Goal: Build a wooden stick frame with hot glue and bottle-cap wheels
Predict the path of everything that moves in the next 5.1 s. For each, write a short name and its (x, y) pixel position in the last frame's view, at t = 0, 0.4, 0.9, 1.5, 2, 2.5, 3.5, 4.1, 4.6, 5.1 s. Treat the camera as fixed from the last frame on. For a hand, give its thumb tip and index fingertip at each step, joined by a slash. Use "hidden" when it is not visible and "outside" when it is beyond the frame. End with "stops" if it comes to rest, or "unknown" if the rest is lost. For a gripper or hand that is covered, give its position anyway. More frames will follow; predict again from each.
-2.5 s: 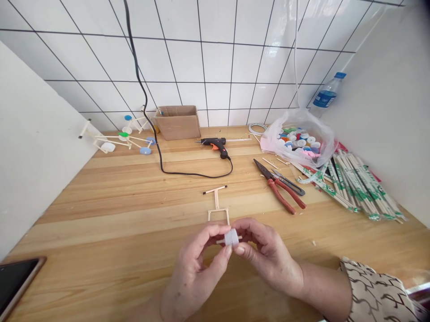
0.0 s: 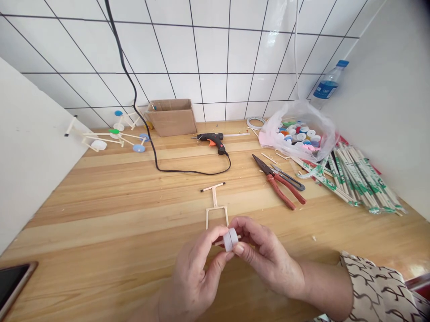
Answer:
right hand: (235, 247)/(226, 238) (233, 247)/(227, 239) (233, 247)/(228, 235) (233, 244)/(228, 236) (233, 248)/(232, 236) (231, 258)/(235, 233) (237, 251)/(232, 243) (237, 246)/(227, 235) (237, 248)/(226, 237) (236, 250)/(230, 241)

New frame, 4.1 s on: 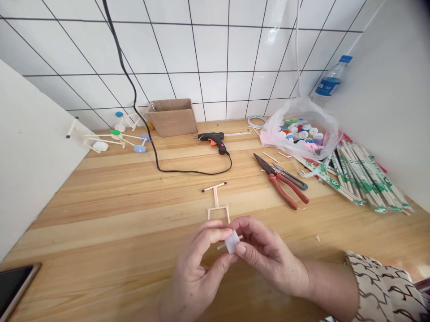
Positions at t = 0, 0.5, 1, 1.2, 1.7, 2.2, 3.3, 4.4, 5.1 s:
white bottle-cap wheel on a wooden axle: (232, 241) (231, 244) (233, 243) (232, 244) (233, 243) (233, 243) (232, 232) (230, 238) (229, 233)
left hand: (229, 250)/(231, 237) (228, 253)/(232, 240) (231, 252)/(232, 236) (229, 252)/(231, 237) (232, 251)/(232, 236) (238, 256)/(239, 231) (236, 252)/(232, 217) (238, 251)/(231, 231) (230, 241)/(230, 223)
right hand: (239, 247)/(229, 236) (239, 249)/(228, 237) (239, 251)/(232, 242) (239, 255)/(233, 243) (238, 251)/(235, 243) (238, 251)/(237, 234) (237, 226)/(238, 239) (237, 235)/(238, 244) (234, 232)/(241, 245)

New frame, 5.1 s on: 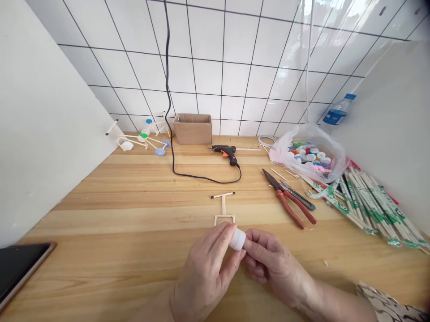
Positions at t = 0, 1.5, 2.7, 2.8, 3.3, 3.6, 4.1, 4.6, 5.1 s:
white bottle-cap wheel on a wooden axle: (237, 239) (245, 240) (242, 246) (239, 243) (238, 244) (239, 248) (240, 247) (240, 250) (240, 256)
left hand: (237, 247)/(239, 228) (240, 244)/(242, 233) (235, 258)/(240, 239) (232, 254)/(236, 235) (230, 256)/(237, 236) (230, 259)/(239, 239) (230, 259)/(238, 241) (240, 260)/(241, 236) (244, 269)/(248, 250)
right hand: (242, 238)/(247, 254) (243, 250)/(242, 238) (249, 253)/(246, 248) (248, 249)/(247, 245) (243, 256)/(243, 273) (245, 259)/(243, 276) (248, 262)/(241, 273) (246, 262)/(240, 271) (245, 268)/(250, 286)

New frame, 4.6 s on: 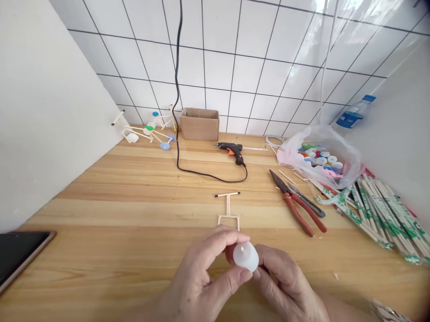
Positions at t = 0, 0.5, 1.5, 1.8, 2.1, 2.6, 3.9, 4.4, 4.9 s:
white bottle-cap wheel on a wooden axle: (246, 257) (246, 263) (244, 269) (244, 268) (246, 275) (245, 269) (245, 264) (246, 267) (247, 271)
left hand: (245, 268)/(248, 241) (250, 278)/(255, 257) (254, 278)/(253, 268) (253, 280)/(257, 265) (253, 288)/(260, 269) (252, 285)/(259, 267) (244, 274)/(251, 252) (246, 274)/(251, 252) (249, 283)/(252, 256)
right hand: (253, 270)/(246, 280) (252, 278)/(256, 297) (252, 283)/(257, 309) (257, 285)/(256, 307) (258, 284)/(257, 307) (259, 282)/(257, 306) (253, 272)/(259, 297) (254, 270)/(254, 295) (254, 275)/(263, 301)

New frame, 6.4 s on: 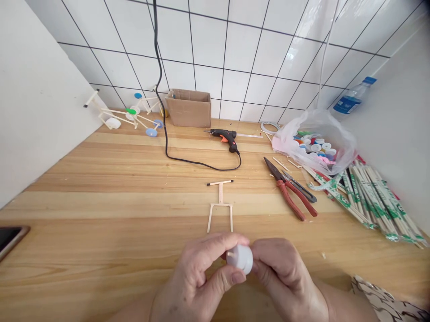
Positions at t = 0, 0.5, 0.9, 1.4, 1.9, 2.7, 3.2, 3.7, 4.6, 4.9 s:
white bottle-cap wheel on a wooden axle: (240, 259) (236, 237) (236, 232) (233, 229) (239, 235) (239, 240) (238, 238) stops
left hand: (242, 267)/(250, 245) (238, 245)/(241, 223) (239, 243)/(237, 224) (227, 228)/(233, 215) (238, 241)/(243, 227) (235, 235)/(236, 231) (239, 241)/(242, 228) (238, 238)/(243, 223) (239, 244)/(244, 232) (236, 237)/(242, 228)
right hand: (248, 262)/(252, 286) (243, 242)/(240, 260) (241, 237)/(251, 264) (248, 238)/(245, 231) (243, 242)/(243, 236) (243, 254)/(239, 231) (237, 249)/(236, 233) (239, 247)/(236, 230) (239, 244)/(233, 234) (238, 247)/(232, 233)

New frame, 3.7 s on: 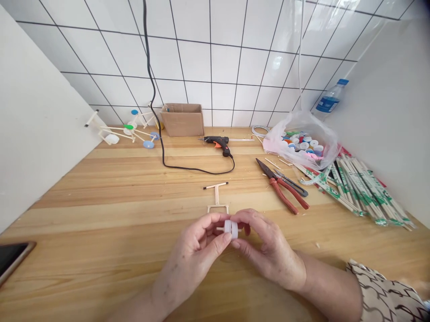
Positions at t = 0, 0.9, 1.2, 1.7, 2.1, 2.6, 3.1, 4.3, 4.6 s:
left hand: (232, 231)/(237, 218) (234, 238)/(239, 227) (231, 232)/(237, 224) (234, 236)/(241, 227) (235, 237)/(241, 227) (233, 235)/(236, 225) (228, 234)/(232, 222) (229, 243)/(235, 227) (230, 244)/(234, 229)
right hand: (234, 241)/(229, 225) (235, 239)/(228, 229) (233, 241)/(226, 228) (236, 242)/(229, 232) (238, 244)/(229, 229) (234, 242)/(227, 226) (234, 239)/(229, 225) (237, 244)/(238, 229) (237, 246)/(237, 233)

